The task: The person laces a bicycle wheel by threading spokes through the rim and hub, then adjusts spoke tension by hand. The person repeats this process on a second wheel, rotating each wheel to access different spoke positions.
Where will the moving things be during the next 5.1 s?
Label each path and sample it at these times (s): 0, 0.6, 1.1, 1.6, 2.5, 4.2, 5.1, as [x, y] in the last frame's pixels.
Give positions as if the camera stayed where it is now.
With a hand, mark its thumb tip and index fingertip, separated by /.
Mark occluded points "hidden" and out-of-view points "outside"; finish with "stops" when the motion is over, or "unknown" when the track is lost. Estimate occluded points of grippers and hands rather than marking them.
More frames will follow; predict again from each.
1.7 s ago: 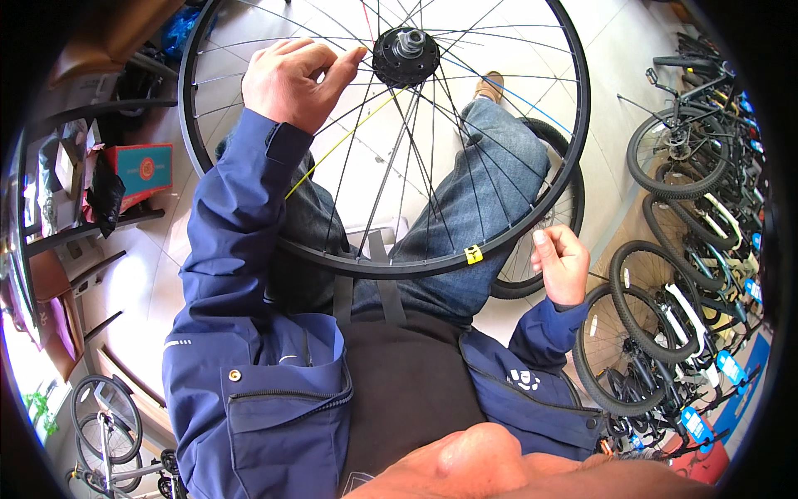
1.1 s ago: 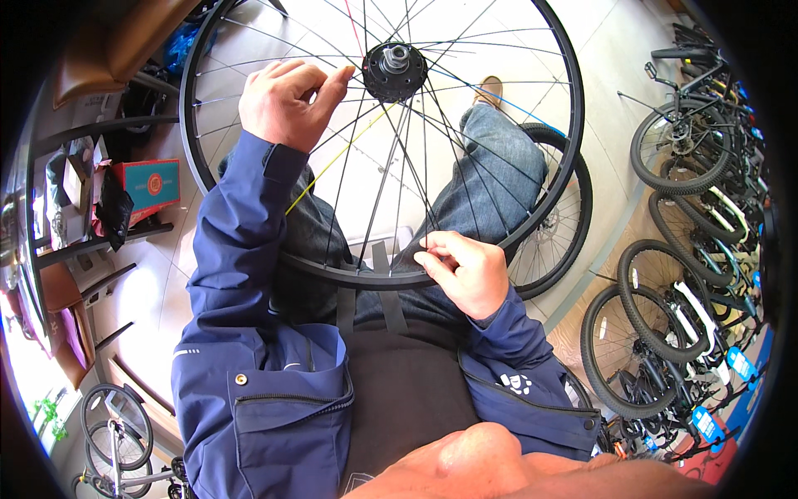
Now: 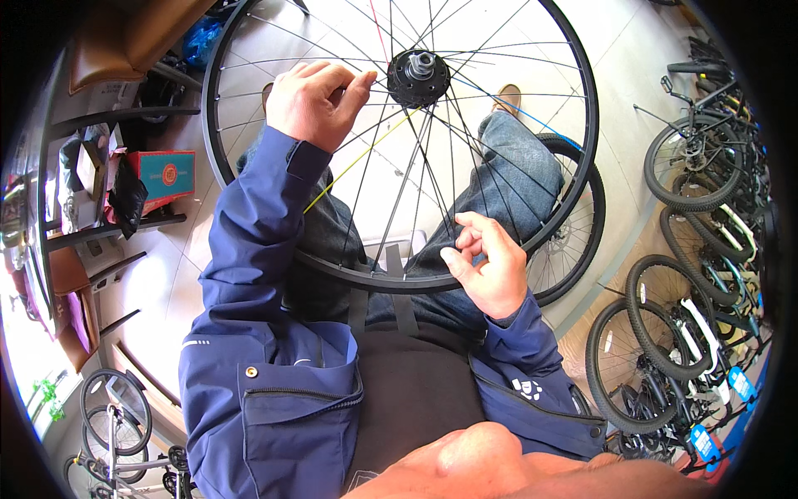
left hand: [372, 81]/[352, 87] [396, 126]/[405, 115] [399, 140]/[417, 129] [394, 134]/[406, 128] [399, 147]/[404, 128] [444, 195]/[455, 178] [445, 197]/[445, 189]
right hand: [449, 247]/[461, 218] [488, 289]/[476, 289] [425, 283]/[454, 232] [429, 262]/[421, 250] [425, 265]/[406, 267] [440, 265]/[448, 253] [521, 239]/[521, 227]

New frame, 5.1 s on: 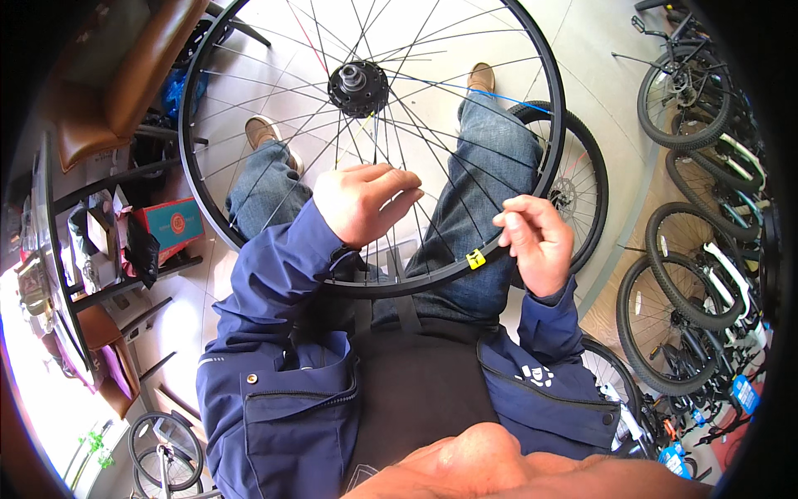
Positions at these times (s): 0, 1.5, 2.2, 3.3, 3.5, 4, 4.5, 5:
left hand: [417, 194]/[414, 186] [370, 187]/[380, 176] [395, 191]/[399, 182] unknown
right hand: [507, 218]/[505, 205] [484, 275]/[504, 260] [478, 266]/[492, 248] [471, 268]/[485, 248] [473, 264]/[484, 247] [477, 257]/[482, 243] [470, 257]/[485, 242] [475, 247]/[488, 237]

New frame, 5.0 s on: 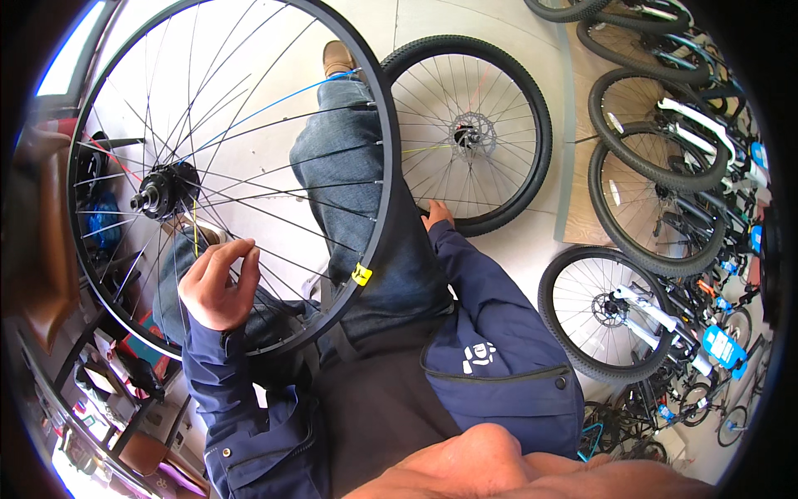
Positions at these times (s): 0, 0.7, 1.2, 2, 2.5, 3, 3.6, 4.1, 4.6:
black spoked bicycle wheel without tire: [171, 190] [172, 190] [171, 189] [172, 189] [173, 189] [176, 188] [175, 188] [180, 183] [188, 174]
left hand: [250, 251]/[245, 244] [246, 252]/[242, 239] [246, 251]/[241, 241] [250, 251]/[246, 244] [264, 249]/[257, 244] [268, 245]/[262, 240] [270, 241]/[261, 236] [271, 244]/[265, 232] [176, 239]/[165, 233]
right hand: [420, 217]/[429, 199] [424, 205]/[434, 189] [428, 194]/[444, 177] [451, 166]/[462, 147] [447, 179]/[455, 171] [444, 185]/[445, 177] [473, 149]/[472, 144] [327, 287]/[322, 266] [332, 268]/[314, 239]

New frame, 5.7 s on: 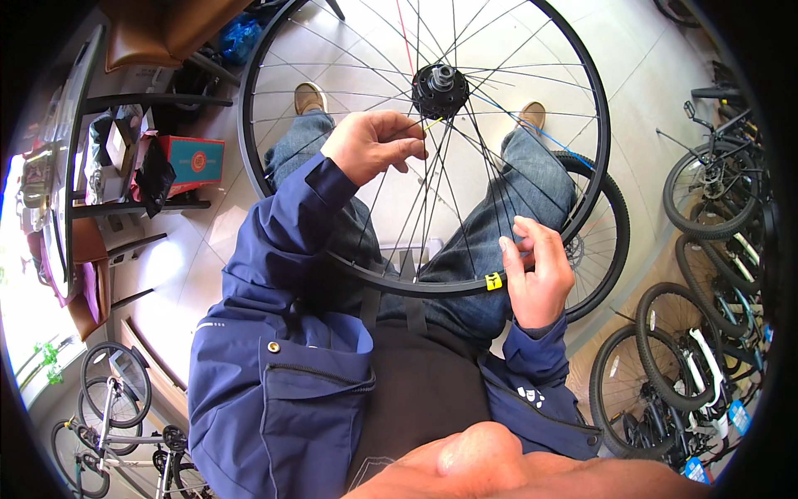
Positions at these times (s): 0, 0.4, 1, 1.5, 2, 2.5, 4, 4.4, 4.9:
left hand: [421, 142]/[422, 135] [417, 140]/[421, 134] [421, 142]/[424, 132] [423, 144]/[426, 133] [422, 145]/[426, 136] [419, 145]/[423, 135] [405, 148]/[410, 133] [411, 156]/[415, 137] [419, 158]/[420, 138]
right hand: [505, 242]/[518, 218] [428, 249]/[434, 217] [426, 232]/[428, 219] [422, 217]/[424, 197] [429, 210]/[435, 202] [431, 213]/[432, 206] [469, 203]/[459, 201] [488, 206]/[491, 196] [485, 229]/[492, 216]

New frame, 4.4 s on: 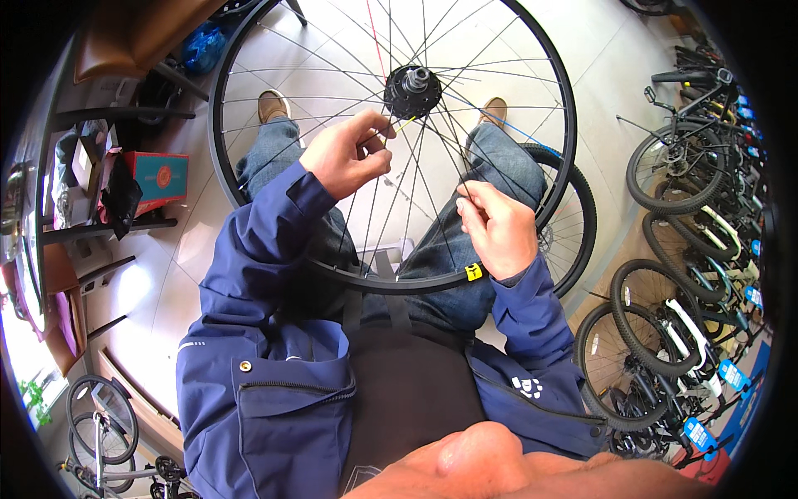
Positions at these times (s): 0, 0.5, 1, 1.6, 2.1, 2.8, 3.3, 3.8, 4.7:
left hand: [384, 156]/[386, 137] [392, 158]/[392, 138] [394, 158]/[393, 138] [394, 157]/[397, 136] [395, 159]/[397, 138] [392, 149]/[398, 139] [388, 141]/[396, 139] stops
right hand: [463, 200]/[465, 190] [461, 223]/[467, 210] [477, 212]/[489, 192] [428, 235]/[424, 214] [398, 237]/[392, 212] [399, 214]/[396, 217] [393, 209]/[388, 214] [417, 201]/[405, 208] [419, 245]/[420, 244]

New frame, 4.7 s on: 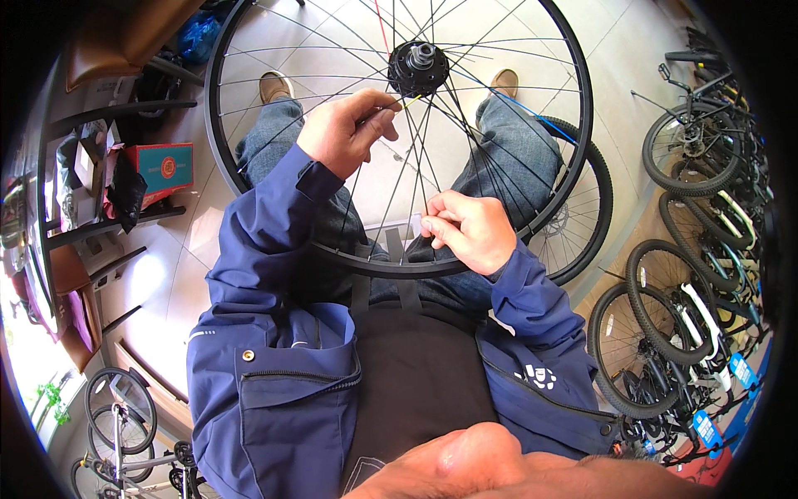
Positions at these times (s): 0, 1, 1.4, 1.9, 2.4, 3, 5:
black spoked bicycle wheel without tire: [416, 70] [417, 76] [417, 78] [418, 77] [407, 73] [395, 64] [396, 72]
left hand: [388, 114]/[396, 107] [402, 123]/[396, 112] [407, 123]/[405, 125] [403, 123]/[402, 125] [398, 115]/[395, 118] [394, 105]/[391, 112] [397, 114]/[392, 120]
right hand: [428, 222]/[429, 221] [422, 232]/[429, 228] [417, 236]/[426, 228] [525, 225]/[530, 215] [568, 177]/[562, 170] [569, 162]/[562, 152] [574, 168]/[568, 157]

